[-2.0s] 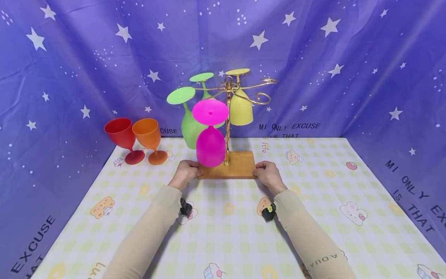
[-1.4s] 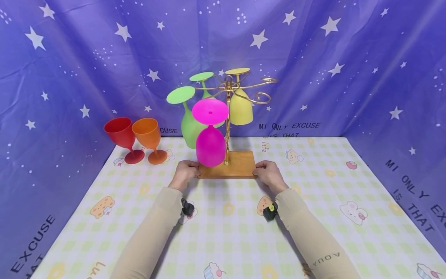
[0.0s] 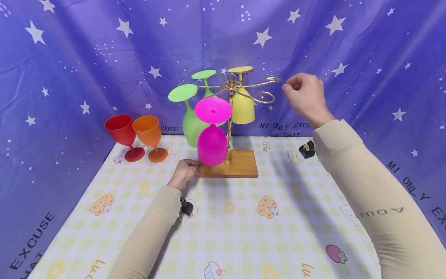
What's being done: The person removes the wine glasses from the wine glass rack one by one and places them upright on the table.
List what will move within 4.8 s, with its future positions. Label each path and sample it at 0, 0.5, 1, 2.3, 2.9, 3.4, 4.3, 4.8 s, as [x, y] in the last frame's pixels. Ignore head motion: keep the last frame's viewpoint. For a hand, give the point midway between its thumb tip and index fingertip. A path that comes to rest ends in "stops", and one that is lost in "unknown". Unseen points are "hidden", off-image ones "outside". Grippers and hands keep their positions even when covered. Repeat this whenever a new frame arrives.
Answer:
yellow plastic wine glass: [242, 102] [242, 102] [242, 102] [242, 102] [242, 102] [247, 104] [262, 101] [262, 98]
right hand: [292, 84] [281, 61] [273, 59] [273, 72] [267, 65] [257, 69] [268, 64] [266, 60]

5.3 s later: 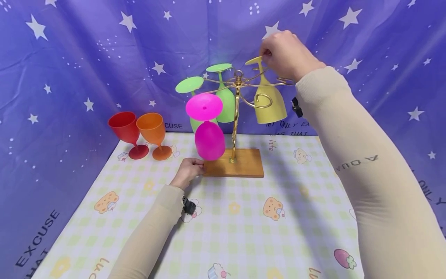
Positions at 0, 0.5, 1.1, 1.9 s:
yellow plastic wine glass: [268, 99] [252, 100] [249, 101] [254, 99]

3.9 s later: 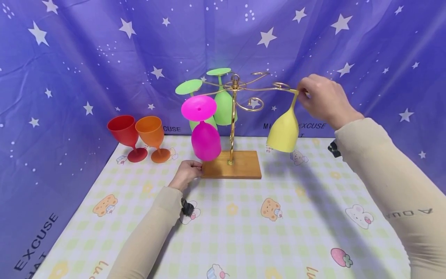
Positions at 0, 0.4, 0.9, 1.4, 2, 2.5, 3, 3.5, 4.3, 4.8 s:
yellow plastic wine glass: [285, 126] [283, 136] [277, 148] [271, 160] [262, 166] [256, 169] [251, 170] [246, 171] [236, 169] [231, 169]
left hand: [208, 171] [208, 170] [208, 171] [208, 171] [209, 170] [209, 172] [214, 175] [228, 183] [224, 179] [220, 176]
right hand: [309, 92] [307, 103] [299, 118] [295, 131] [290, 139] [286, 142] [282, 145] [278, 147] [273, 151] [270, 155]

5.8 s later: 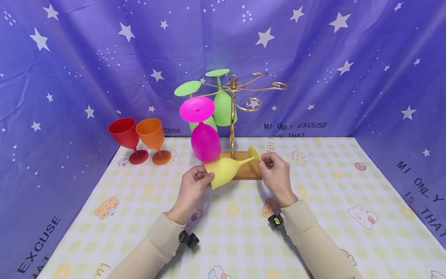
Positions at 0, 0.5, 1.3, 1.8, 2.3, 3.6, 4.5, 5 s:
yellow plastic wine glass: [226, 170] [224, 171] [222, 177] [220, 184] [213, 186] [170, 175] [152, 163] [140, 158]
left hand: [218, 174] [216, 172] [214, 174] [215, 175] [212, 176] [171, 163] [150, 151] [142, 146]
right hand: [267, 161] [264, 162] [267, 165] [267, 168] [266, 169] stops

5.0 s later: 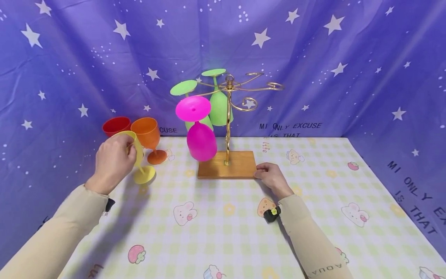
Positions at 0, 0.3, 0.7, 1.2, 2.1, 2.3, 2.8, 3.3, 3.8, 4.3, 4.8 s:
yellow plastic wine glass: [137, 156] [131, 152] [133, 152] [134, 155] [127, 154] stops
left hand: [137, 145] [133, 142] [133, 143] [133, 145] [138, 142] [143, 141] [161, 135] [175, 131] [186, 122] [194, 119] [196, 117]

